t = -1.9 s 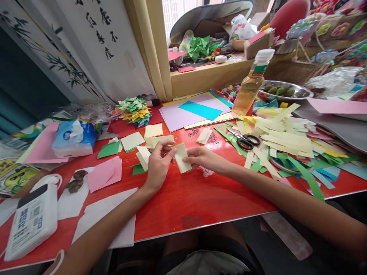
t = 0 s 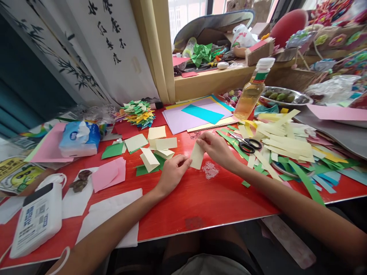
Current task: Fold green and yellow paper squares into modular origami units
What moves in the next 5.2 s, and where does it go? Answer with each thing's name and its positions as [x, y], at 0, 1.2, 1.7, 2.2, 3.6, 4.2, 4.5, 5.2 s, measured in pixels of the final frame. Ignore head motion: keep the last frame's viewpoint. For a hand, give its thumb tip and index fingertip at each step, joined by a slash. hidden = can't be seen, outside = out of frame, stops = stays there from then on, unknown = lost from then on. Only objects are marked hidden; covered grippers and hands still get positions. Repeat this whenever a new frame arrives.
pale yellow folded paper: [197, 155] [187, 161] [187, 161] [187, 161] [187, 161] [187, 161] [187, 161] [186, 159]
pale yellow paper rectangle: [166, 144] [166, 144] [166, 144] [168, 141] [152, 199] stops
right hand: [199, 140]/[200, 146] [197, 148]/[191, 146] [199, 144]/[193, 143] [196, 147]/[191, 146] [190, 149]/[186, 149] [192, 148]/[188, 149] [194, 146]/[191, 148] [194, 145]/[190, 148]

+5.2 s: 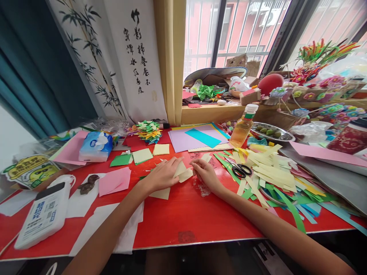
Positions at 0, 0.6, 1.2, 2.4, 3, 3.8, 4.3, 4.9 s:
pale yellow folded paper: [185, 175] [183, 166] [187, 167] [190, 174] [190, 171] [183, 181] [185, 176] [186, 175]
small pale yellow folded paper: [206, 158] [206, 158] [206, 158] [206, 158] [206, 158] [206, 158] [205, 160] [189, 171]
left hand: [177, 175]/[185, 159] [182, 170]/[185, 154] [176, 167]/[178, 163] [177, 166]/[184, 156] [175, 168]/[175, 167] [184, 167]/[183, 166] [179, 170]/[182, 164] [182, 174]/[184, 170]
right hand: [194, 163]/[190, 165] [189, 168]/[185, 163] [197, 160]/[200, 170] [194, 162]/[195, 165] [193, 166]/[189, 164] [187, 173]/[184, 176] [211, 158]/[206, 152] [196, 168]/[194, 170]

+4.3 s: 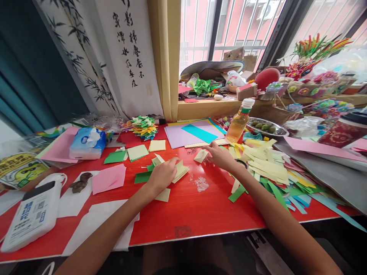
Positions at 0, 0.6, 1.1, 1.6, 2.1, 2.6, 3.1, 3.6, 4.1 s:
pale yellow folded paper: [181, 172] [182, 170] [182, 174] [179, 173] [180, 170] [182, 167] [182, 165] [182, 160] [185, 159]
small pale yellow folded paper: [201, 156] [185, 167] hidden hidden hidden hidden hidden hidden hidden
pale yellow paper rectangle: [163, 196] [163, 196] [163, 196] [163, 196] [164, 189] [182, 165] hidden hidden hidden
left hand: [175, 166]/[178, 160] [178, 170]/[180, 166] [178, 167]/[186, 163] [172, 181]/[173, 177] [170, 187]/[166, 188] [183, 174]/[185, 176] [187, 175]/[187, 174] [173, 158]/[176, 152] [176, 155]/[178, 152]
right hand: [207, 154]/[202, 148] [192, 164]/[190, 165] [189, 167]/[187, 167] [186, 169]/[185, 168] [188, 167]/[187, 168] [189, 168]/[190, 172] [188, 163]/[188, 167] [192, 157]/[189, 155] [193, 155]/[189, 153]

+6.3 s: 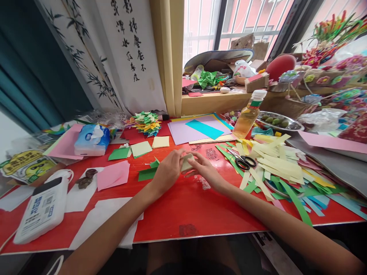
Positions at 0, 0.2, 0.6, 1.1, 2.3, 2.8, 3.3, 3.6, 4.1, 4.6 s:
pale yellow folded paper: [187, 162] [190, 161] [186, 162] [186, 165] hidden hidden hidden hidden [170, 167] [173, 168]
green folded paper: [149, 173] [149, 173] [149, 173] [149, 173] [148, 170] [156, 161] [190, 169] [185, 166] [182, 168] [191, 159]
left hand: [184, 161]/[186, 152] [185, 160]/[186, 153] [190, 163]/[187, 155] [150, 157]/[165, 154] [145, 168]/[145, 171] [154, 157]/[158, 151] [186, 172]/[187, 166] [178, 169]/[178, 154] [163, 156]/[166, 152] [165, 162]/[171, 157]
right hand: [190, 160]/[185, 154] [191, 162]/[189, 150] [190, 165]/[188, 146] [188, 169]/[186, 152] unknown

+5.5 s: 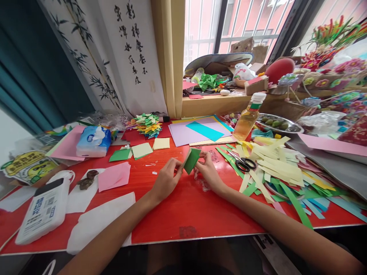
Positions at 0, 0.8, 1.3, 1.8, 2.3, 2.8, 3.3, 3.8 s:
green folded paper: [192, 160] [186, 167] [186, 166] [185, 170] stops
white tissue sheet: [103, 222] [103, 222] [103, 222] [98, 224] [150, 225] [163, 226] [159, 228] [120, 230]
left hand: [183, 167]/[184, 170] [189, 176]/[186, 166] [186, 172]/[183, 150] [120, 240]/[125, 219] [167, 237]/[165, 208] [149, 226]/[151, 208] [141, 236]/[150, 230] [110, 255]/[117, 244]
right hand: [194, 161]/[196, 157] [186, 170]/[186, 161] [186, 170]/[187, 158] [194, 164]/[194, 151] [200, 182]/[195, 174] [193, 198]/[194, 195] [195, 239]/[191, 237] [195, 227]/[176, 223]

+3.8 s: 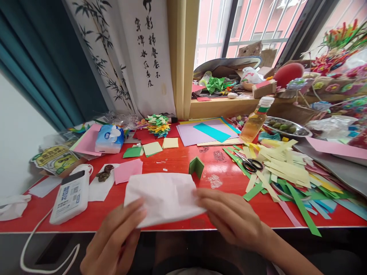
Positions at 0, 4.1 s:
white tissue sheet: [164, 199] [234, 219]
left hand: [137, 231]/[146, 221] [197, 156]/[200, 159]

